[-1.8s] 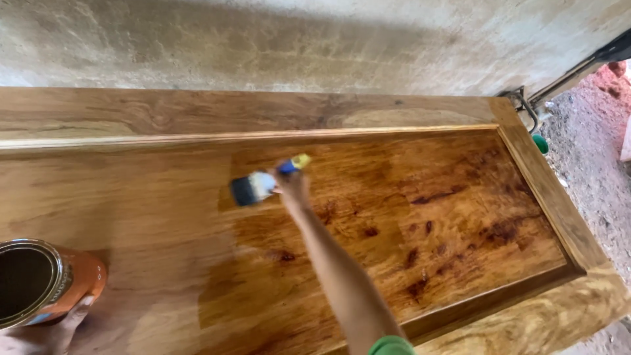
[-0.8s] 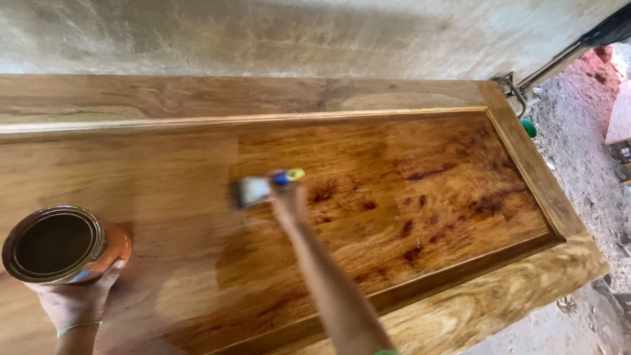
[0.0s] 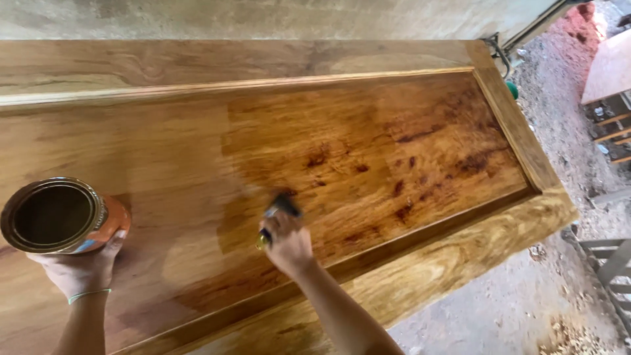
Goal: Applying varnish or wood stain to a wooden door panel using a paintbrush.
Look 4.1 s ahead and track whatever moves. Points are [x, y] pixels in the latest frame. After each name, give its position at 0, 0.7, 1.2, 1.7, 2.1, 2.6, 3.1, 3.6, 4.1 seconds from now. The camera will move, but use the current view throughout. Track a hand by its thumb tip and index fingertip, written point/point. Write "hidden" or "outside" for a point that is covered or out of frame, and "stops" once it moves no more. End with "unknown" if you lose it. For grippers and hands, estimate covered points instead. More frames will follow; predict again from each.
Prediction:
paintbrush with blue and yellow handle: [276, 217] [421, 205] [253, 286] [312, 261] [290, 269] [298, 274] outside outside outside
open orange can of varnish: [63, 218] [53, 214] [66, 216] [90, 208] [52, 291] outside outside outside outside
left hand: [119, 228]/[34, 227] [105, 228]/[17, 231] [122, 225]/[33, 225] [137, 225]/[49, 214] [106, 307]/[13, 298] outside outside outside outside
right hand: [266, 226]/[269, 219] [412, 202]/[413, 197] [263, 286]/[264, 274] [308, 281]/[309, 268] [309, 267]/[300, 261] [301, 282]/[292, 271] outside outside outside

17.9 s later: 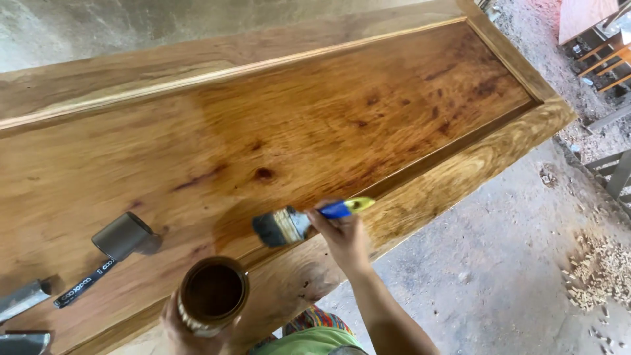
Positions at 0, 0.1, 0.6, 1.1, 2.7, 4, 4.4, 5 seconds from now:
paintbrush with blue and yellow handle: [310, 219] [311, 228] [280, 251] [310, 218] [312, 155] [282, 182] [310, 199] [329, 207]
open orange can of varnish: [213, 296] [225, 284] [268, 255] [283, 232] hidden hidden hidden outside
left hand: [236, 311]/[177, 289] [241, 305]/[185, 280] [282, 272]/[239, 246] [291, 251]/[253, 223] unknown
right hand: [313, 216]/[312, 213] [315, 228]/[316, 215] [274, 259]/[276, 252] [313, 226]/[313, 215] [310, 160]/[309, 156] [287, 181]/[296, 175] [312, 209]/[308, 201] [329, 202]/[330, 207]

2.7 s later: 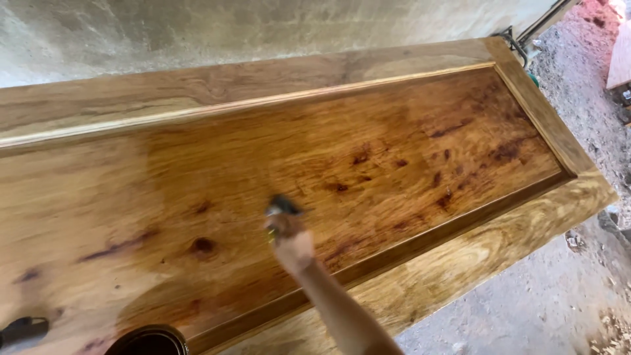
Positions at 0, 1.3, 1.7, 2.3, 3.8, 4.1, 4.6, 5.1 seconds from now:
paintbrush with blue and yellow handle: [277, 217] [231, 253] [266, 273] [280, 297] outside outside outside outside
black flashlight with strap: [20, 333] [20, 333] [20, 333] [20, 333] outside outside outside outside
right hand: [273, 223]/[273, 217] [237, 252]/[248, 246] [268, 286]/[263, 276] [279, 292]/[281, 297] outside outside outside outside

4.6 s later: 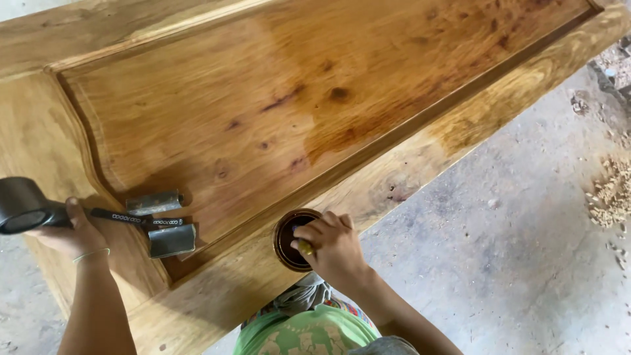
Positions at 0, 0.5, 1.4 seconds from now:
paintbrush with blue and yellow handle: [302, 246] [312, 241] [304, 227]
left hand: [67, 202]/[36, 208] [64, 202]/[43, 208] [74, 194]/[52, 199]
right hand: [299, 241]/[299, 236] [304, 247]/[310, 240] [300, 231]/[314, 237]

